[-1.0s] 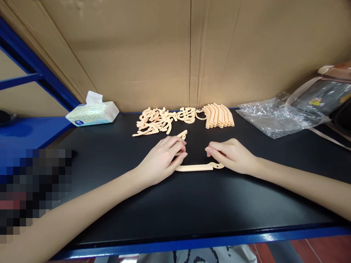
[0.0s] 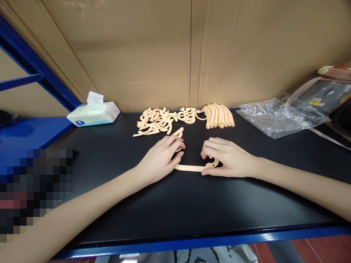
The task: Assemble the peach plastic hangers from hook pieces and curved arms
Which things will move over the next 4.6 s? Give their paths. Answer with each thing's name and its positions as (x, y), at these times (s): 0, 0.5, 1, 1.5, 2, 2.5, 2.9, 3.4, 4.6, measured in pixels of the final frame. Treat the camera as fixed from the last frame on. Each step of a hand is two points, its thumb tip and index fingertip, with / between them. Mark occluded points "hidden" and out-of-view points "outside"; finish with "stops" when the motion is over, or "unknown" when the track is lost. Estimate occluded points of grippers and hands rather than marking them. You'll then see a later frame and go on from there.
peach folding hanger assembly: (185, 163) (186, 163) (187, 164) (190, 162) (189, 159) (190, 155) (191, 154) (192, 150) (195, 153)
left hand: (182, 153)/(185, 151) (182, 153)/(185, 150) (190, 171)/(189, 147) (190, 173)/(190, 143) (190, 167)/(190, 142) (189, 166)/(193, 146) (190, 166)/(193, 143) (190, 165)/(193, 143) (177, 156)/(189, 157)
right hand: (202, 175)/(206, 162) (203, 159)/(209, 155) (203, 154)/(207, 149) (206, 184)/(206, 170) (209, 174)/(203, 174) (213, 163)/(201, 165) (208, 165)/(203, 165) (207, 159)/(203, 159) (207, 150)/(206, 150)

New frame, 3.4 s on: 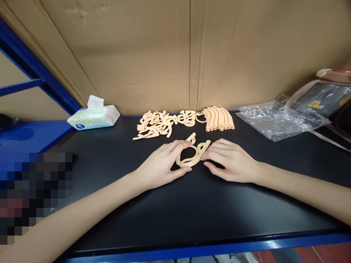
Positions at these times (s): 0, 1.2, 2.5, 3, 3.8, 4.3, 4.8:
peach folding hanger assembly: (192, 153) (195, 157) (196, 153) (183, 154) (152, 148) stops
left hand: (190, 169)/(194, 146) (178, 160)/(190, 161) (190, 168)/(199, 148) (173, 164)/(181, 150) (145, 153)/(153, 141) (145, 132)/(141, 133) (146, 133)/(140, 139)
right hand: (207, 163)/(204, 163) (207, 153)/(207, 153) (204, 158)/(199, 147) (204, 159)/(200, 148) (203, 160)/(199, 150) stops

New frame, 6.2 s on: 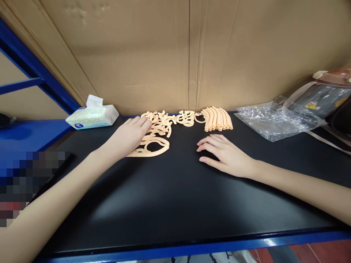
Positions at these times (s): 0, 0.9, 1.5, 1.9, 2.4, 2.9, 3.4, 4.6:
peach hanger connector pieces: (146, 123) (191, 160) (189, 154) (191, 152) (192, 151) (193, 150) (192, 148) (191, 144)
left hand: (148, 129)/(147, 132) (181, 160)/(186, 162) (181, 161)/(185, 163) (182, 162)/(187, 159) (174, 156)/(188, 159) (175, 156)/(192, 156) (178, 161)/(192, 156) (180, 159)/(190, 148)
right hand: (202, 160)/(199, 154) (202, 159)/(199, 158) (208, 144)/(205, 147) (210, 147)/(207, 149) (206, 150)/(203, 152) (205, 148)/(201, 149) (204, 150)/(201, 150) (204, 151)/(198, 146)

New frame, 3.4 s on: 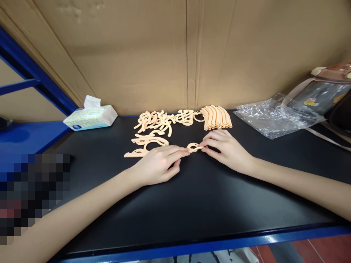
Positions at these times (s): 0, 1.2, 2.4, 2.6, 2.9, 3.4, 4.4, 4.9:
left hand: (178, 161)/(191, 155) (180, 158)/(190, 147) (180, 160)/(187, 149) (180, 160)/(188, 150) stops

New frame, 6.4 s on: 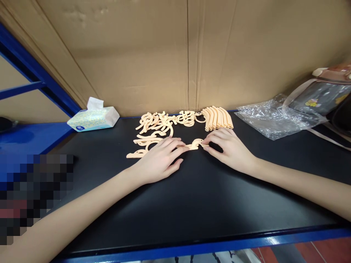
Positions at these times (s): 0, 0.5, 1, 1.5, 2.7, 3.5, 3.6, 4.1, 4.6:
peach hanger hook: hidden hidden hidden hidden hidden (182, 116) (182, 116) (181, 106) (194, 170)
left hand: (181, 159)/(190, 151) (181, 159)/(191, 151) (181, 159)/(191, 153) (181, 159)/(191, 152) (184, 167)/(191, 165) (183, 168)/(190, 165) (183, 168)/(190, 165) (182, 168)/(190, 165) (174, 163)/(183, 159)
right hand: (206, 147)/(204, 146) (208, 145)/(206, 144) (208, 145)/(206, 145) (208, 145)/(206, 145) (208, 141)/(206, 142) (183, 122)/(185, 121) (182, 122)/(184, 122) (184, 113)/(185, 117) (199, 179)/(199, 178)

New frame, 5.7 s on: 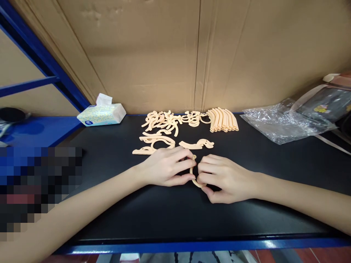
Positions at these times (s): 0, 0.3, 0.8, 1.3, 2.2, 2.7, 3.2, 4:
peach curved hanger arms: hidden hidden hidden (231, 122) (232, 121) (232, 120) (234, 119) (221, 134)
left hand: (195, 177)/(194, 167) (194, 175)/(188, 170) (191, 169)/(184, 170) (189, 168)/(184, 169) (189, 169)/(188, 167) (189, 168)/(188, 168) (189, 169)/(188, 168) (190, 167)/(184, 168)
right hand: (203, 185)/(205, 188) (200, 182)/(204, 185) (197, 180)/(200, 180) (224, 120)/(225, 121) (225, 113)/(229, 106) (225, 114)/(231, 109) (228, 113)/(232, 106) (218, 134)/(213, 121)

